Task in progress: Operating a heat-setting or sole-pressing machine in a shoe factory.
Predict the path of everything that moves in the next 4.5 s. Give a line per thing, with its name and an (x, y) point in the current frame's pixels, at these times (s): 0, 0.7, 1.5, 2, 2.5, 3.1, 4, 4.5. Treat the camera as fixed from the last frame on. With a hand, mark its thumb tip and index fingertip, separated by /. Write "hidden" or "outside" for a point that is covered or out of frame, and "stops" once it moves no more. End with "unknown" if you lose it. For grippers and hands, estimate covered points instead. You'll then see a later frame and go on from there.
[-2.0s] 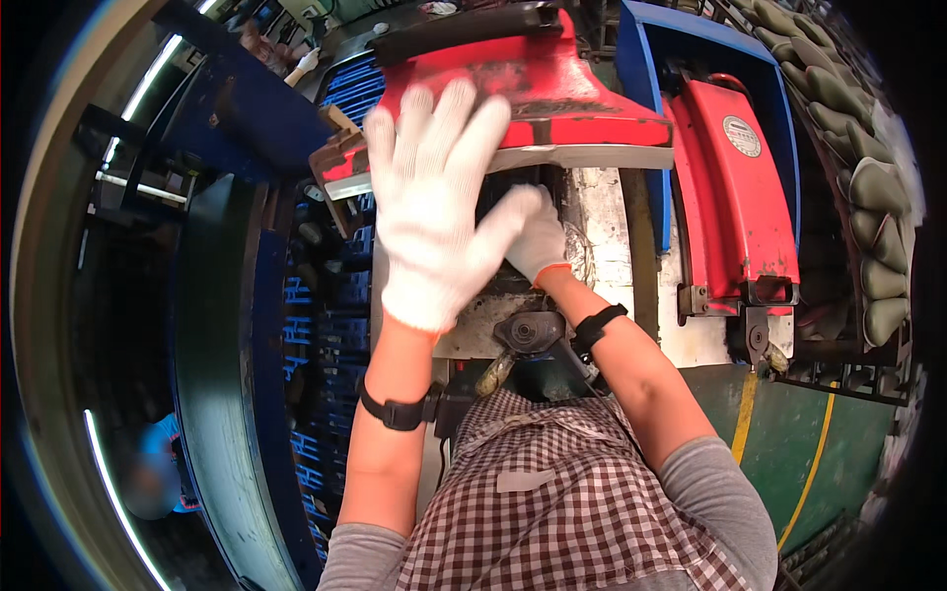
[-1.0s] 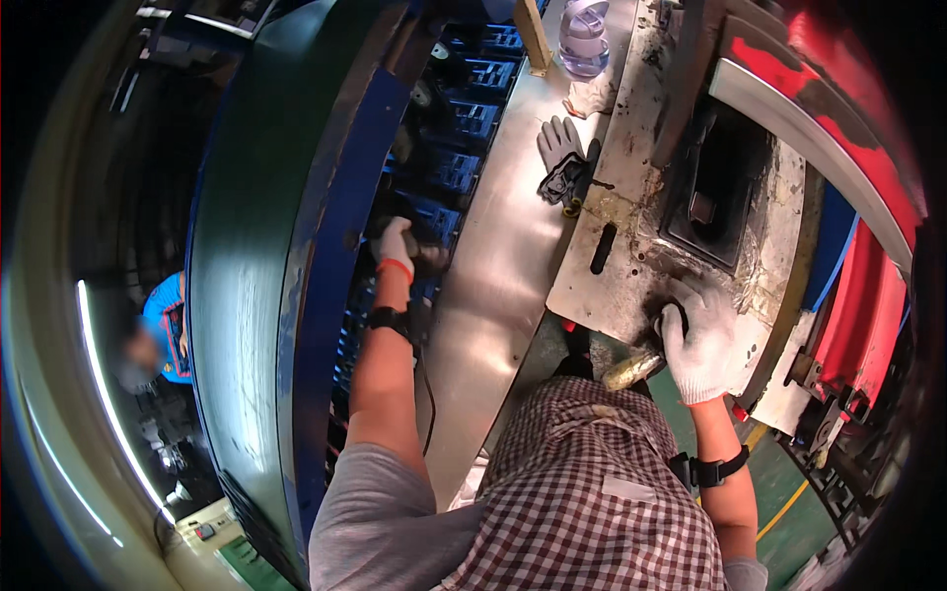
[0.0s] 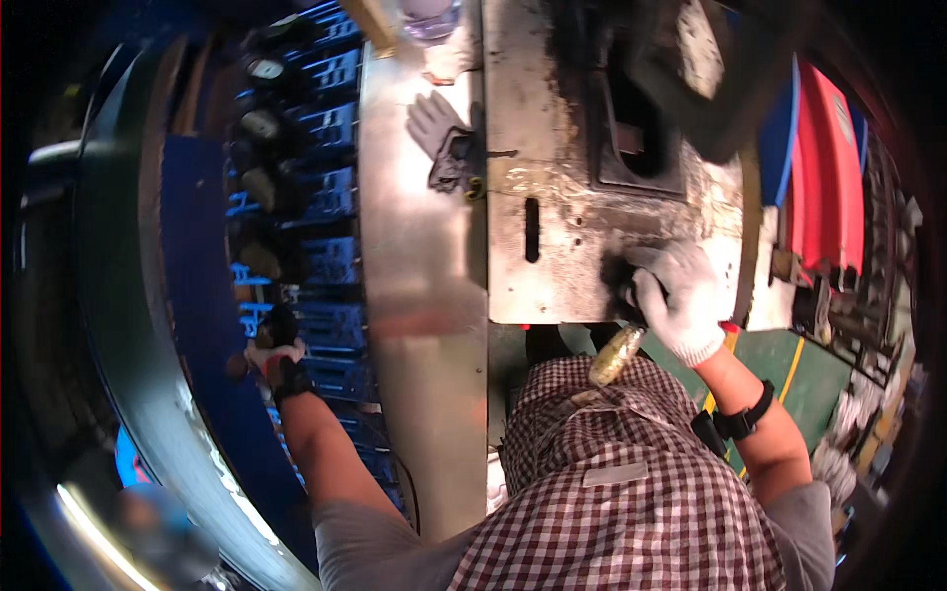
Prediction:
red press lid with grey round label: (732, 66) (732, 66) (786, 23) (665, 57) (622, 56) (641, 71) stops
red press lid with white round label: (826, 177) (826, 177) (826, 177) (826, 177) (826, 177) (826, 177) (839, 137) (846, 98)
metal latch with tape-wrapped lever: (626, 332) (626, 332) (626, 332) (626, 332) (649, 325) (678, 302) stops
black shoe on last 2: (277, 328) (577, 202) (602, 108) hidden hidden hidden hidden hidden
left hand: (242, 351)/(252, 341) (525, 281)/(502, 214) unknown
right hand: (646, 275)/(638, 261) (634, 264)/(642, 153) (605, 106)/(630, 62) (643, 360)/(622, 339) (595, 351)/(580, 366) (817, 300)/(814, 295) (796, 217)/(809, 200) (823, 237)/(805, 217)

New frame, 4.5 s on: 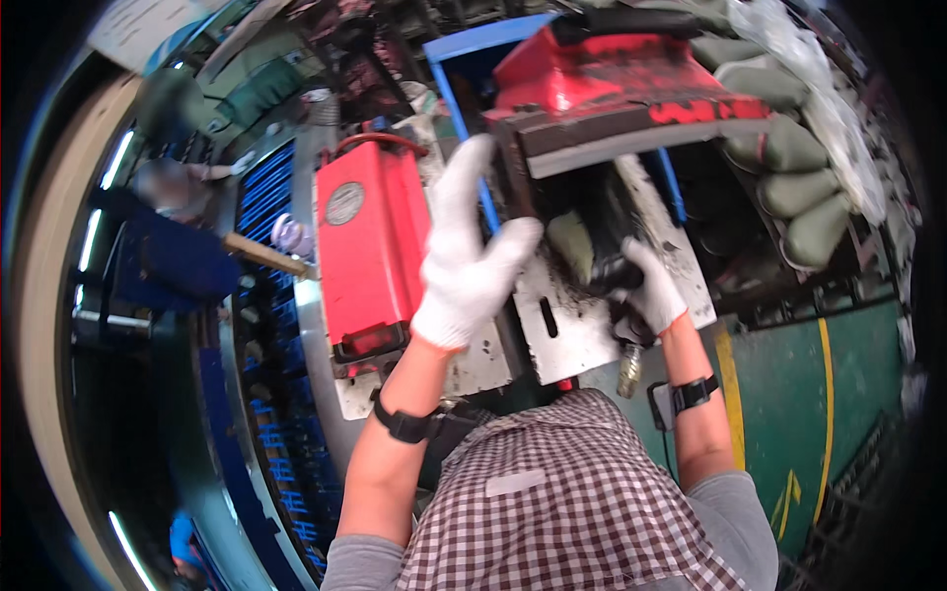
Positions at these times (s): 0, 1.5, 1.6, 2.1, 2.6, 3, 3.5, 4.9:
black shoe on last 3: (592, 233) (338, 419) (319, 425) (300, 437) (272, 415) (275, 407) (275, 407) hidden
black shoe on last 4: hidden hidden hidden hidden hidden (291, 474) (308, 476) (587, 203)
left hand: (525, 218)/(477, 149) (280, 395)/(290, 379) (279, 422)/(303, 397) (299, 439)/(309, 436) (280, 413)/(277, 431) (288, 452)/(290, 462) (285, 479)/(297, 474) (407, 262)/(371, 196)
right hand: (625, 248)/(611, 243) (400, 393)/(387, 407) (361, 409)/(358, 417) (314, 449)/(318, 436) (270, 459)/(269, 444) (321, 446)/(326, 430) (445, 465)/(439, 455) (582, 247)/(601, 205)

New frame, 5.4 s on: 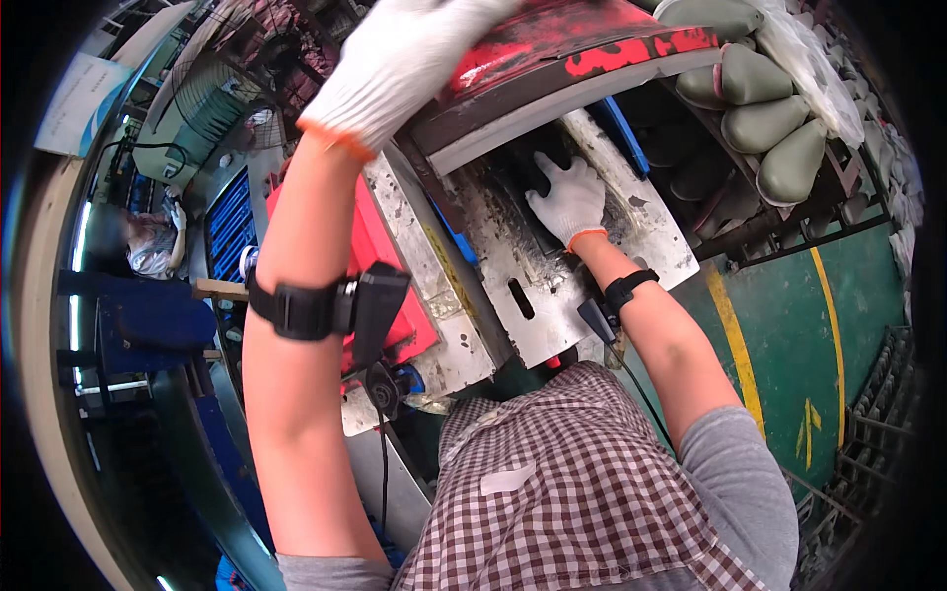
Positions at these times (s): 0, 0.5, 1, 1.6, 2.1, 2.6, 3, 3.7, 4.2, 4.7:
red press lid with white round label: (570, 59) (547, 117) (533, 154) (527, 149) stops
second metal latch with tape-wrapped lever: (612, 311) (612, 311) (632, 308) (628, 273) (628, 283) stops
left hand: outside (581, 174)/(574, 149) (582, 271)/(593, 247) (442, 326)/(430, 305) (401, 348)/(385, 352) stops
right hand: (537, 193)/(543, 155) (660, 287)/(658, 284) (667, 313)/(641, 321) (645, 249)/(654, 245) (651, 243)/(663, 240) (656, 240)/(669, 233) (652, 239)/(666, 236) (652, 239)/(664, 238) stops

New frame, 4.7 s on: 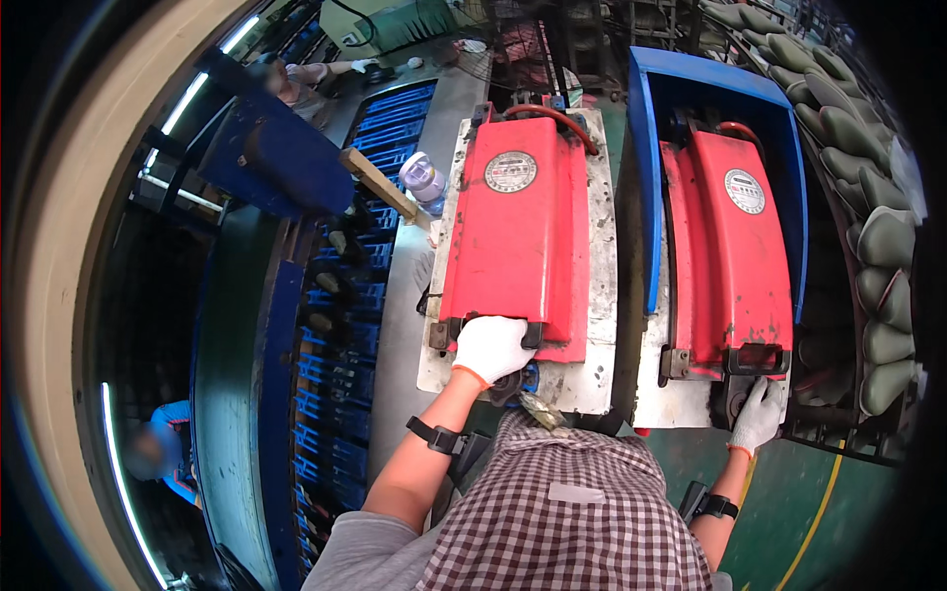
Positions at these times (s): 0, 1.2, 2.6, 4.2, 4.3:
right hand: (764, 378)/(768, 381) (762, 378)/(764, 386) (763, 379)/(770, 380) (530, 410)/(539, 416) (521, 417)/(533, 426)

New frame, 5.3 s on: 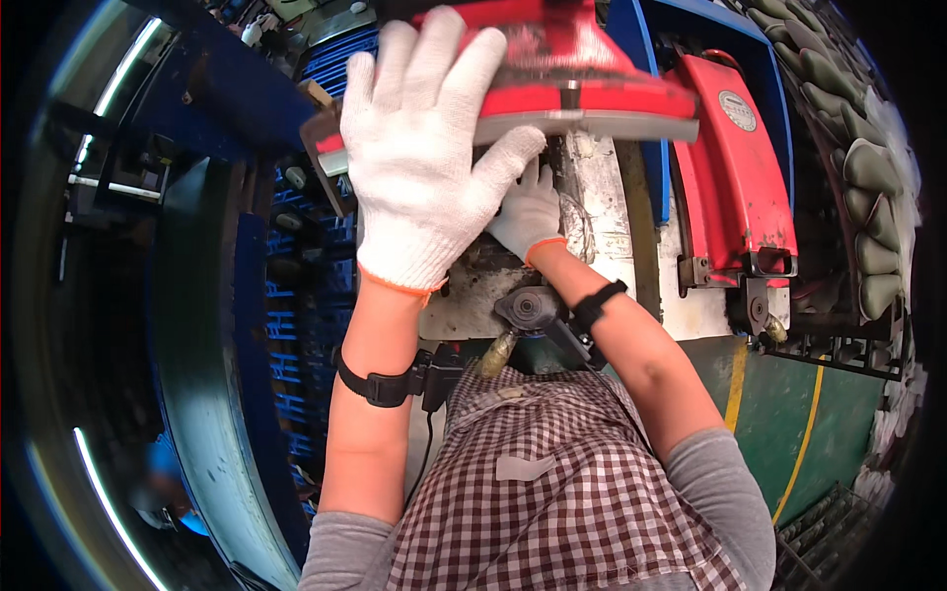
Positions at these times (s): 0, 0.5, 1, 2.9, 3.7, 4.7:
red press lid with grey round label: (525, 66) (504, 50) (504, 50) (504, 50) (504, 50) (513, 130)
black shoe on last 2: (511, 174) (533, 239) (510, 327) (296, 304) (296, 304) hidden
black shoe on last 5: hidden hidden hidden (327, 370) (467, 205) hidden
left hand: (529, 137)/(510, 35) (420, 233)/(420, 209) (483, 311)/(450, 259) (299, 382)/(306, 375) (398, 289)/(368, 253) (565, 134)/(527, 141)
right hand: (493, 207)/(512, 155) (638, 265)/(588, 239) (624, 321)/(577, 299) (523, 296)/(517, 289) (472, 237)/(495, 184) (574, 326)/(571, 326)

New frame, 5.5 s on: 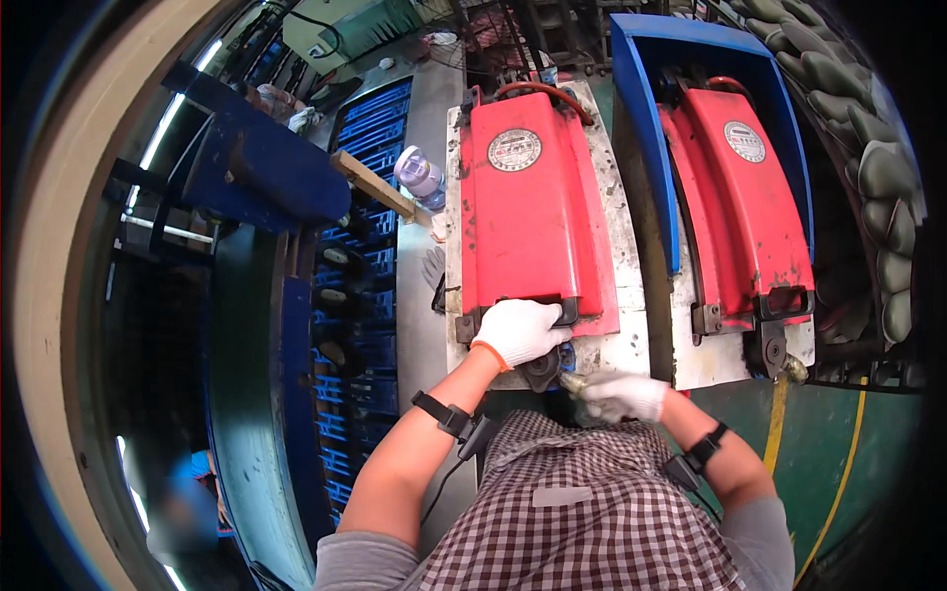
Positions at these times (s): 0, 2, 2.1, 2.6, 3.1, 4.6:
right hand: (585, 394)/(587, 400) (795, 348)/(795, 353) stops

